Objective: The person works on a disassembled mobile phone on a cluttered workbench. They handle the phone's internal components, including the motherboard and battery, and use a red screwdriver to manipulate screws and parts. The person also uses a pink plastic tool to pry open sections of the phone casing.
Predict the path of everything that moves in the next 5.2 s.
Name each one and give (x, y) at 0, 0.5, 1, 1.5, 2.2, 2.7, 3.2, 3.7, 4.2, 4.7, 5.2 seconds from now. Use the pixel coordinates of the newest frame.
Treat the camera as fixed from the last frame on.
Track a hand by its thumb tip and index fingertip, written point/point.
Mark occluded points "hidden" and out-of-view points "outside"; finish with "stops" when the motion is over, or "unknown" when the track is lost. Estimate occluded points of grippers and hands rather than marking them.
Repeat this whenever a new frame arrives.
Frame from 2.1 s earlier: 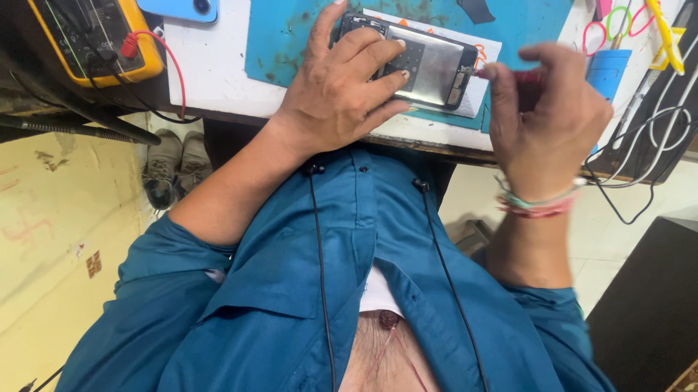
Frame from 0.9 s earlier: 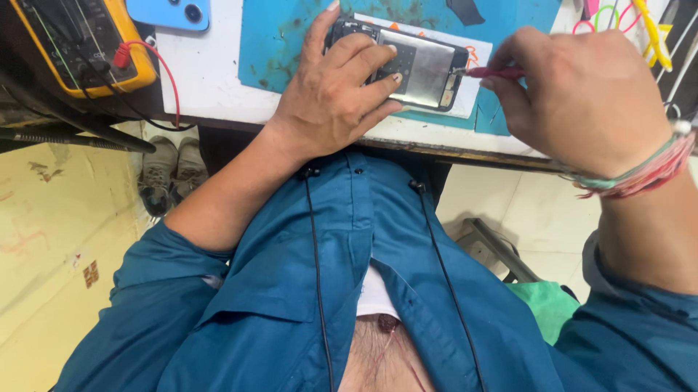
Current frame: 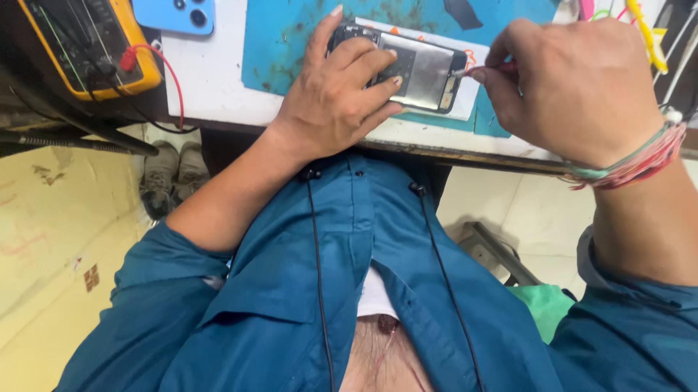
disassembled black phone: (397, 68) (365, 49) (395, 68) (395, 68) (395, 68) (395, 68) (392, 62) (392, 58) (393, 57) (397, 57) (398, 60)
red screwdriver: (496, 70) outside outside (288, 12) (446, 42) (434, 59) (538, 75) (502, 92) (500, 103) (487, 95) (472, 100)
left hand: (391, 107)/(389, 82) (390, 132)/(364, 122) (376, 125)/(342, 124) (381, 133)/(348, 131) (372, 61)/(362, 38) (367, 66)/(368, 53) (392, 103)/(382, 17) (391, 98)/(377, 11) (391, 97)/(381, 14) (393, 99)/(386, 24) (395, 98)/(386, 26)
right hand: (483, 66)/(519, 72) (363, 7)/(380, 12) outside outside (450, 46)/(485, 0) (420, 58)/(458, 11) (533, 77)/(587, 58) (494, 97)/(531, 76) (482, 98)/(513, 99) (483, 104)/(514, 108) (476, 107)/(507, 115)

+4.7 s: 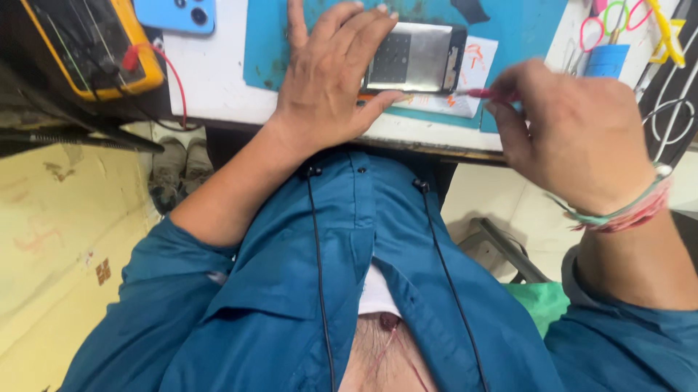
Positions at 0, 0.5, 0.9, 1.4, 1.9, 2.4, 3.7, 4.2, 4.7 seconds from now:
red screwdriver: (489, 94) (472, 99) (473, 95) (464, 77) (454, 59) (444, 41) (515, 50) (510, 53) (500, 46)
left hand: (394, 99)/(385, 24) (396, 99)/(386, 26) (394, 99)/(388, 23) (397, 99)/(391, 63) (370, 61)/(355, 47) (365, 62)/(364, 49) (388, 100)/(383, 28) (390, 101)/(385, 30) (394, 102)/(385, 36)
right hand: (484, 103)/(515, 107) (477, 106)/(509, 114) (469, 96)/(512, 104) unknown

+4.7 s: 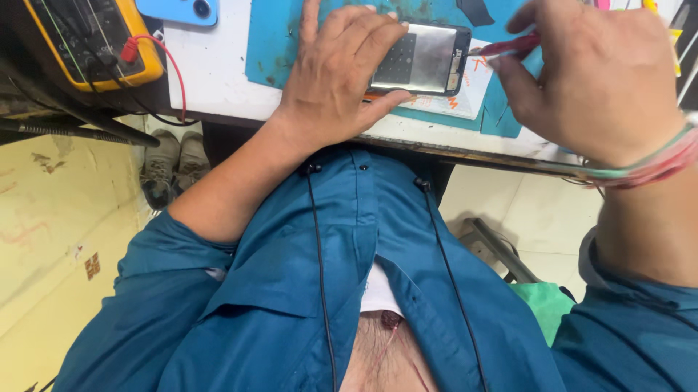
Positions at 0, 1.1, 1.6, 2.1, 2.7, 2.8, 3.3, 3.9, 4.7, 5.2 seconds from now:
disassembled black phone: (401, 57) (406, 52) (386, 39) (396, 56) stops
red screwdriver: (510, 46) outside hidden hidden (454, 31) (452, 36) (448, 46) (524, 31) (523, 21) (519, 19)
left hand: (401, 99)/(395, 32) (403, 95)/(399, 41) (392, 90)/(388, 65) (376, 50)/(354, 45) (373, 56)/(376, 43) (373, 57)/(376, 44) (379, 59)/(382, 49) (394, 95)/(390, 4) stops
right hand: (513, 53)/(547, 62) (500, 23)/(505, 5) unknown

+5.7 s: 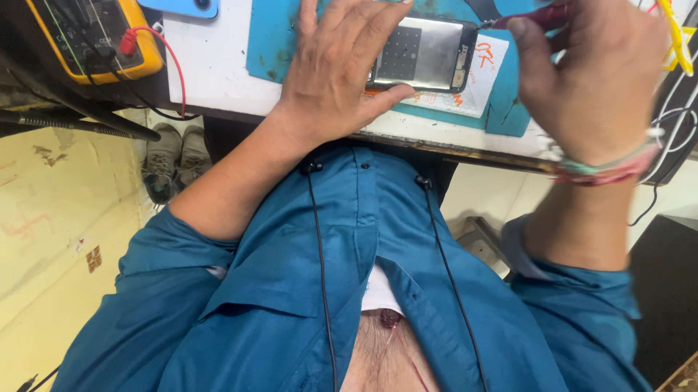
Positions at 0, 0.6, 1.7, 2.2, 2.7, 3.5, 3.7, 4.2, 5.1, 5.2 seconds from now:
disassembled black phone: (407, 51) (406, 58) (406, 62) (415, 55) (413, 58) (411, 71) (405, 72) (448, 65) (404, 73) (435, 62)
red screwdriver: (534, 19) (528, 26) (554, 27) (558, 24) (564, 21) stops
left hand: (404, 93)/(398, 7) (407, 97)/(402, 17) (409, 98)/(410, 13) (406, 89)/(419, 20) (416, 45)/(424, 31) (399, 117)/(392, 28) (398, 115)/(392, 37) (391, 108)/(394, 31) (396, 112)/(397, 30) (393, 103)/(398, 26)
right hand: (531, 37)/(551, 26) (542, 39)/(557, 28) (556, 37)/(563, 29) unknown

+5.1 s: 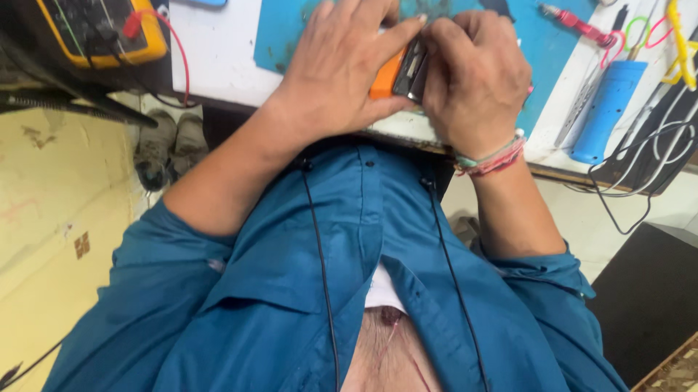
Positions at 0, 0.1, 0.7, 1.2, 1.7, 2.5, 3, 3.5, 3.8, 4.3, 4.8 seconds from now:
disassembled black phone: (417, 70) (450, 60) (457, 63) (425, 70) (420, 74) (420, 70) (464, 73) (456, 70) (463, 72) (467, 76) (469, 74)
left hand: (406, 109)/(414, 25) (404, 100)/(416, 21) (401, 103)/(416, 26) (406, 110)/(418, 24) (409, 110)/(419, 25) (407, 108)/(420, 24) (403, 104)/(420, 25) (400, 101)/(424, 28) stops
right hand: (439, 66)/(429, 47) (428, 74)/(417, 58) (426, 83)/(415, 65) (442, 52)/(441, 45) (442, 62)/(438, 52) (435, 72)/(428, 66) (417, 90)/(413, 82) (423, 86)/(421, 82) (423, 89)/(420, 82) (420, 98)/(416, 87) (413, 99)/(409, 89)

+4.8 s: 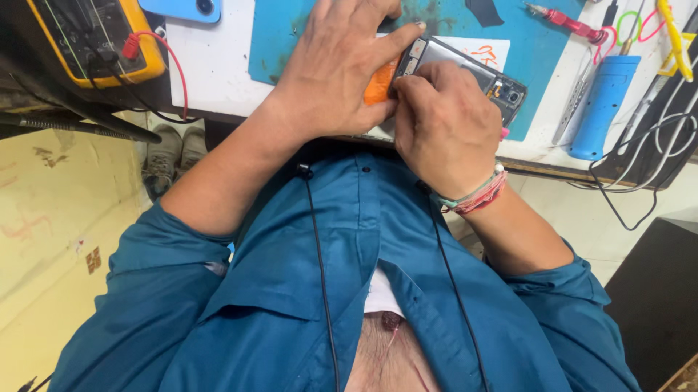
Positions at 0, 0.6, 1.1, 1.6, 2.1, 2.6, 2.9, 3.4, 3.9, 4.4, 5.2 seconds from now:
disassembled black phone: (456, 74) (456, 73) (415, 73) (408, 77) (412, 74) (416, 61) (419, 58) (455, 70) stops
pink plastic pry tool: (504, 133) (504, 128) hidden hidden hidden hidden hidden (504, 117) (502, 120) (503, 119) (509, 97)
right hand: (403, 101)/(398, 91) (400, 102)/(395, 91) (438, 55)/(435, 45) (432, 55)/(427, 48) (428, 66)/(420, 61) (418, 81)/(411, 76) (423, 71)/(419, 65) (408, 91)/(403, 87) (410, 88)/(402, 79) (415, 98)/(401, 88) (415, 104)/(401, 98)

